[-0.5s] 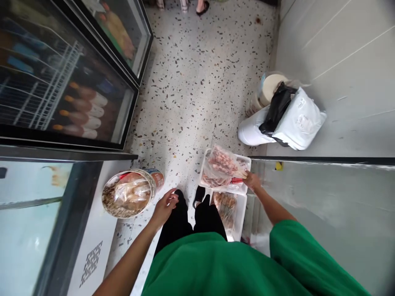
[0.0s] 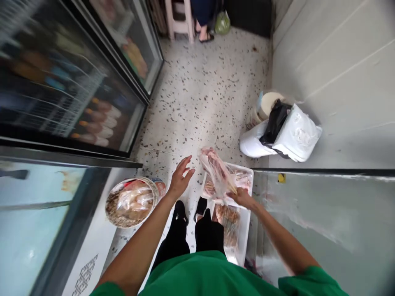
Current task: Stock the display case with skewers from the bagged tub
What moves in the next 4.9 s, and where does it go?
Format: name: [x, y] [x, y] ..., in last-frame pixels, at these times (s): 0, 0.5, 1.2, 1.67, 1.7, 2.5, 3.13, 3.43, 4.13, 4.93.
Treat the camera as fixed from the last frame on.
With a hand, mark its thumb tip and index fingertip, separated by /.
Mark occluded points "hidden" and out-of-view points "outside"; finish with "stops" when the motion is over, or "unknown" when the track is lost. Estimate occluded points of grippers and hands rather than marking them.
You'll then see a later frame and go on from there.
bunch of raw meat skewers: [220, 175] [72, 287] hidden hidden hidden hidden hidden hidden hidden hidden
clear plastic bag: [217, 171] [63, 274] hidden hidden hidden hidden hidden hidden hidden hidden
right hand: [229, 193]/[235, 198] outside/[175, 276] unknown

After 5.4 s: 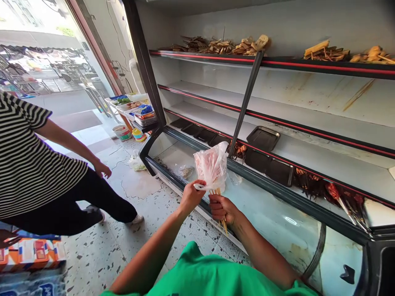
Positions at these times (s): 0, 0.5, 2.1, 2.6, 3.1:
bunch of raw meat skewers: [211, 175] [223, 174] [214, 188] [220, 185] [226, 189]
clear plastic bag: [211, 167] [218, 168] [220, 180] [224, 180] [207, 176]
left hand: [203, 189]/[205, 188] [180, 185]/[182, 183] [243, 150]/[254, 135] [204, 168]/[204, 170] [184, 160]/[183, 163]
right hand: [209, 197]/[219, 202] [227, 203]/[235, 210] [216, 212]/[224, 215] [231, 217]/[242, 222] [236, 223]/[247, 229]

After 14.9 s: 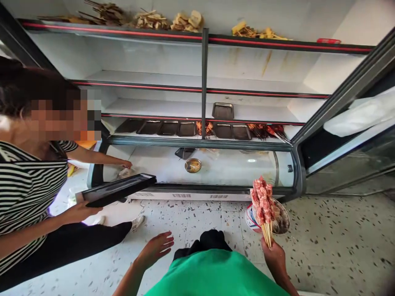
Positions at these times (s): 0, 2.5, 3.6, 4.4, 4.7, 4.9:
bunch of raw meat skewers: [264, 209] [262, 189] [250, 192] [251, 192] [254, 193] [257, 192]
left hand: [168, 234]/[171, 234] [199, 232]/[197, 230] [214, 220]/[212, 218] [213, 223]/[211, 222] [216, 220]/[213, 218] [217, 217]/[215, 216]
right hand: [263, 238]/[261, 242] [268, 210]/[269, 218] [265, 213]/[265, 219] [267, 214]/[266, 219] [269, 215]/[268, 220] [271, 214]/[271, 220]

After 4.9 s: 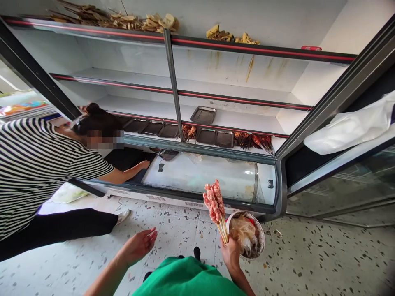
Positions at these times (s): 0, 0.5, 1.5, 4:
bunch of raw meat skewers: [216, 208] [220, 210] hidden [170, 173]
left hand: [155, 231]/[155, 229] [156, 229]/[156, 226] [159, 225]/[159, 223] [167, 205]/[171, 207]

